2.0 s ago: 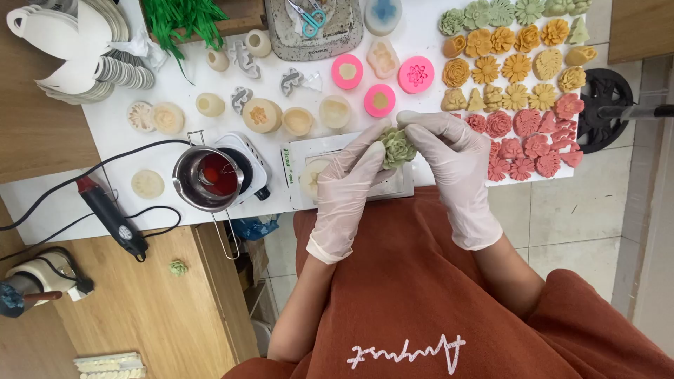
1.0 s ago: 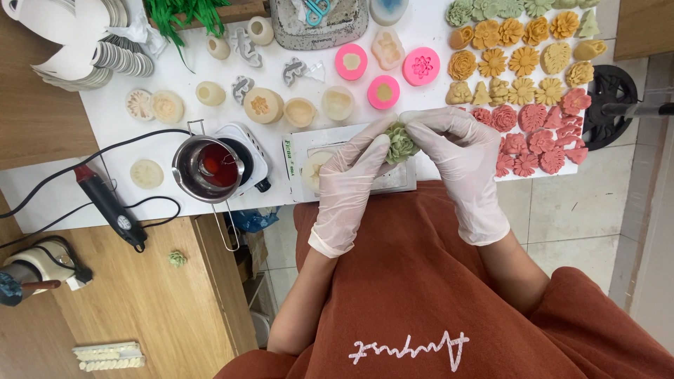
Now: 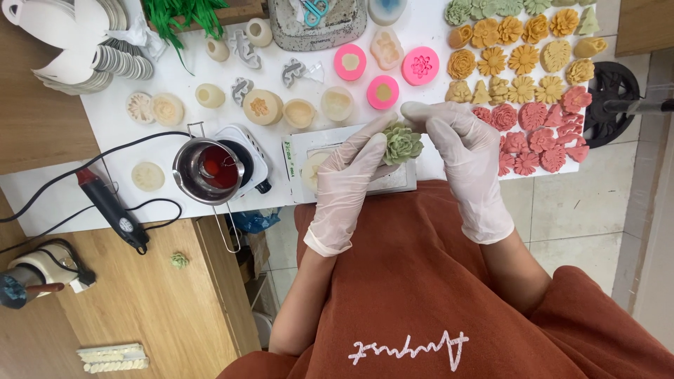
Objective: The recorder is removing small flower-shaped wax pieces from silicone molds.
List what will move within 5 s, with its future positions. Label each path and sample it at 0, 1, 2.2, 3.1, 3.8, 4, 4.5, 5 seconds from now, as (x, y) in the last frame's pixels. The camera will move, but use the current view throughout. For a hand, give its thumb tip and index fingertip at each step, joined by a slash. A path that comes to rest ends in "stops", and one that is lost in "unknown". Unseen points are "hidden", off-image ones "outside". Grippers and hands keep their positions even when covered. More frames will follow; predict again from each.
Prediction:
large green wax succulent: (401, 143) (472, 91) (474, 9) (435, 86) (415, 100) (418, 100) (412, 106) (411, 106)
left hand: (382, 142)/(388, 118) (413, 93)/(416, 86) (389, 43)/(408, 47) (401, 47)/(433, 50) (378, 65)/(408, 70) (385, 67)/(412, 67) (382, 72)/(407, 71) (381, 72)/(406, 72)
right hand: (429, 123)/(415, 110) (456, 111)/(486, 48) (456, 35)/outside outside outside outside (452, 3)/outside (538, 0)/outside

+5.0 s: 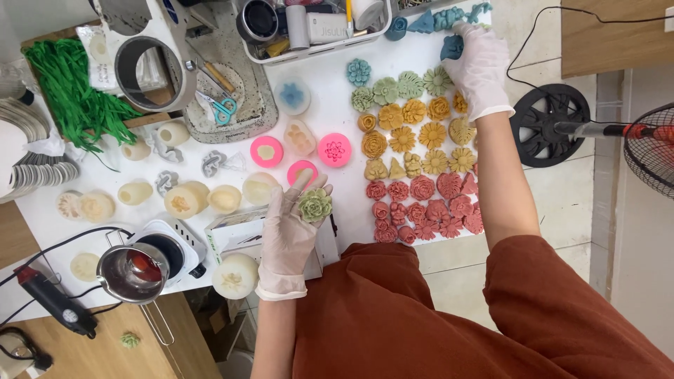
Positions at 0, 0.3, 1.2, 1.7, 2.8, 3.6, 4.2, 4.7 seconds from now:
large green wax succulent: (314, 205) (314, 205) (314, 205) (316, 203) (362, 195) (443, 123) (428, 63) (430, 64)
dark blue wax figure: (453, 47) (453, 44) (394, 55) (383, 55) (405, 52) stops
left hand: (274, 188)/(308, 173) (276, 187)/(309, 173) (273, 188)/(308, 172) (275, 187)/(309, 171) (312, 168)/(360, 155) (337, 196)/(366, 186) (341, 241)/(363, 223) (338, 240)/(358, 221)
right hand: (447, 59)/(455, 30) (443, 58)/(456, 27) (380, 67)/(403, 36) (380, 66)/(393, 47) (360, 220)/(361, 162) (425, 144)/(445, 90) (414, 80)/(436, 23) (469, 60)/(482, 21)

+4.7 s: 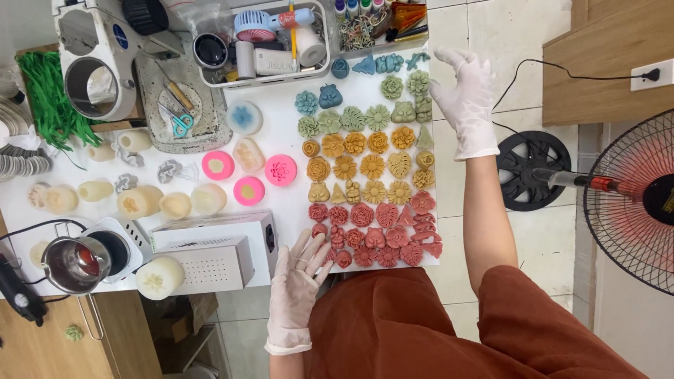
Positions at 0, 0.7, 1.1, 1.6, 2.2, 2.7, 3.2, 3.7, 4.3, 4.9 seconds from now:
large green wax succulent: (392, 87) (408, 81) (445, 66) stops
round pink mold with pale wax: (217, 165) (217, 165) (217, 165) (217, 165) (217, 165) (252, 170) (201, 225) (195, 279) (182, 290) (182, 290)
large round white silicone mold: (159, 278) (159, 278) (159, 278) (159, 278) (159, 278) (159, 278) (165, 288) (131, 289) (92, 331) (77, 377)
left hand: (282, 249)/(310, 232) (295, 249)/(320, 231) (307, 239)/(332, 222) (343, 239)/(365, 223) (160, 305)/(204, 280) (157, 294)/(183, 276) (241, 274)/(201, 235) (210, 262)/(184, 235) (159, 276)/(171, 252) (141, 304)/(149, 298)
right hand: (428, 87)/(440, 51) (401, 94)/(400, 70) (433, 91)/(439, 61) (390, 164)/(385, 143) (308, 191)/(313, 161) (279, 162)/(270, 139) (237, 223)/(233, 181) (218, 270)/(204, 241) (158, 292)/(158, 262) (153, 319)/(133, 317)

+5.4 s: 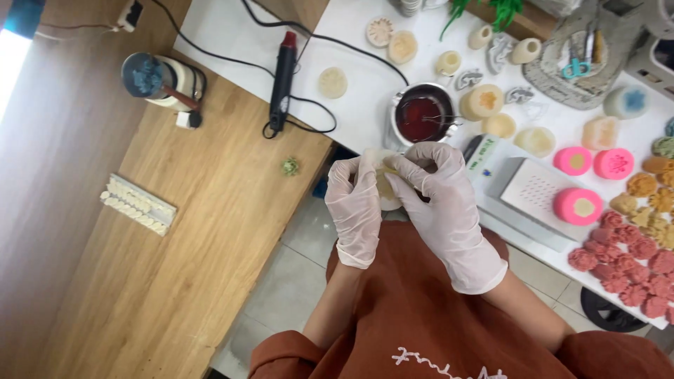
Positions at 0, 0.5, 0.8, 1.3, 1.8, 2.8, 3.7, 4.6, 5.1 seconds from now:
large round white silicone mold: (385, 181) (302, 170) (302, 172) (292, 169) (295, 171) (299, 176) (307, 215) (283, 222) (286, 216)
small green wax succulent: (291, 166) (291, 166) (291, 166) (291, 166) (291, 166) (291, 166) (291, 166) (307, 140) (315, 144)
left hand: (367, 161)/(371, 167) (289, 169)/(283, 160) (288, 171)/(282, 162) (271, 167)/(272, 158) (274, 166)/(285, 155) (282, 172)/(287, 158) (290, 203)/(297, 199) (259, 215)/(273, 209) (259, 209)/(272, 202)
right hand: (395, 179)/(395, 155) (303, 186)/(299, 158) (298, 185)/(297, 160) (292, 182)/(290, 165) (290, 185)/(292, 165) (295, 188)/(293, 166) (324, 187)/(329, 182) (320, 145)/(323, 138) (317, 143)/(321, 136)

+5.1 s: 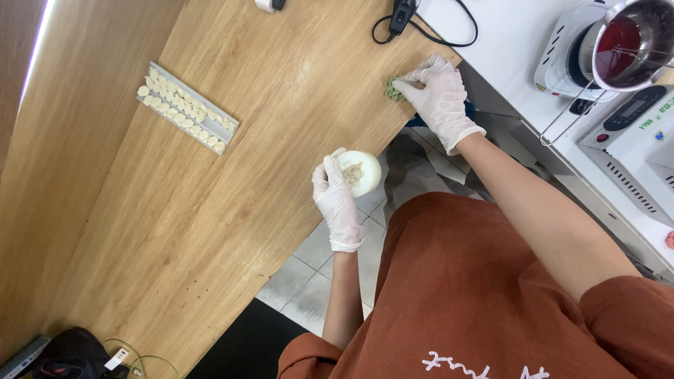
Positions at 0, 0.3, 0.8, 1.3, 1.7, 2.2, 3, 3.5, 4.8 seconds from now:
round pink mold with pale wax: hidden hidden hidden hidden hidden hidden outside outside (660, 204)
large round white silicone mold: (358, 174) (368, 158) (413, 130) (417, 128) (414, 131) (428, 135) (505, 153) outside outside
left hand: (328, 161)/(339, 154) (337, 145)/(348, 138) (393, 124)/(393, 103) (402, 129)/(397, 116) (398, 132)/(396, 125) (367, 118)/(366, 114) (351, 95)/(336, 89) (370, 91)/(358, 82) (626, 220)/(662, 170)
right hand: (398, 89)/(404, 81) (402, 107)/(396, 96) (420, 143)/(427, 102) (418, 147)/(435, 100) (411, 148)/(432, 104) (426, 148)/(446, 110) (513, 157)/(508, 130) outside (667, 210)/(665, 191)

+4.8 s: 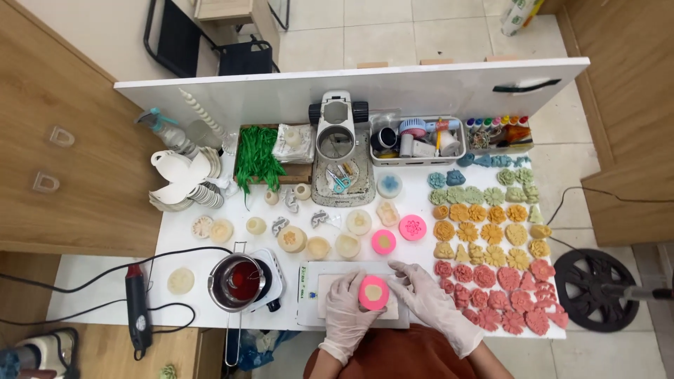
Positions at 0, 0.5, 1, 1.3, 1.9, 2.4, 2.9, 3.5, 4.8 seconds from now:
round pink mold with pale wax: (373, 293) (379, 245) (367, 246) (367, 252) (363, 248) (368, 216) (369, 219) (378, 214) (379, 234)
left hand: (384, 310)/(359, 270) (379, 265)/(368, 224) (369, 244)/(367, 235) (356, 240)/(360, 236) (345, 230)/(349, 238) (354, 204)/(364, 212) (346, 210)/(364, 214) (384, 228)/(377, 217) (355, 225)/(364, 213)
right hand: (392, 285)/(394, 265) (390, 252)/(393, 239) (380, 248)/(382, 239) (381, 245)/(382, 244) (385, 234)/(380, 247) (379, 201)/(382, 206) (392, 206)/(374, 215) (392, 209)/(389, 201) (375, 247)/(387, 225)

